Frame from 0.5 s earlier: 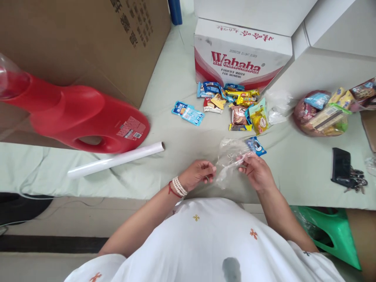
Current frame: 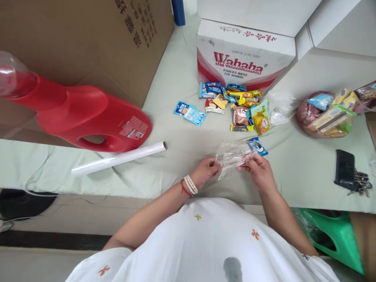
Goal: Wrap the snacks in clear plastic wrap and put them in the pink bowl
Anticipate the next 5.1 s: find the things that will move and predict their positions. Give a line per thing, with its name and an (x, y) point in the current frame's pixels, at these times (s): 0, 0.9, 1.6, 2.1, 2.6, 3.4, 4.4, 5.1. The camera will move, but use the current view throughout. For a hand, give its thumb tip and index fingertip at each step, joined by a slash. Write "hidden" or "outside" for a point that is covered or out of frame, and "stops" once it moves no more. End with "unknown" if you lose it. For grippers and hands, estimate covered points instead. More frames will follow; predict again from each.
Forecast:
clear plastic wrap sheet: (233, 156) (229, 160) (227, 159) (225, 160) (229, 162) (227, 164) (220, 169) (228, 172)
left hand: (227, 165)/(219, 170) (213, 161)/(209, 167) (220, 161)/(212, 159) (217, 174)/(211, 183) (212, 180)/(212, 180) (208, 181)/(208, 175) (209, 157)/(208, 166) (212, 166)/(217, 159)
right hand: (244, 158)/(245, 159) (242, 173)/(245, 175) (249, 176)/(251, 175) (235, 175)/(238, 173) (243, 174)/(246, 173) (243, 174)/(242, 177) (231, 162)/(229, 165) (245, 166)/(247, 176)

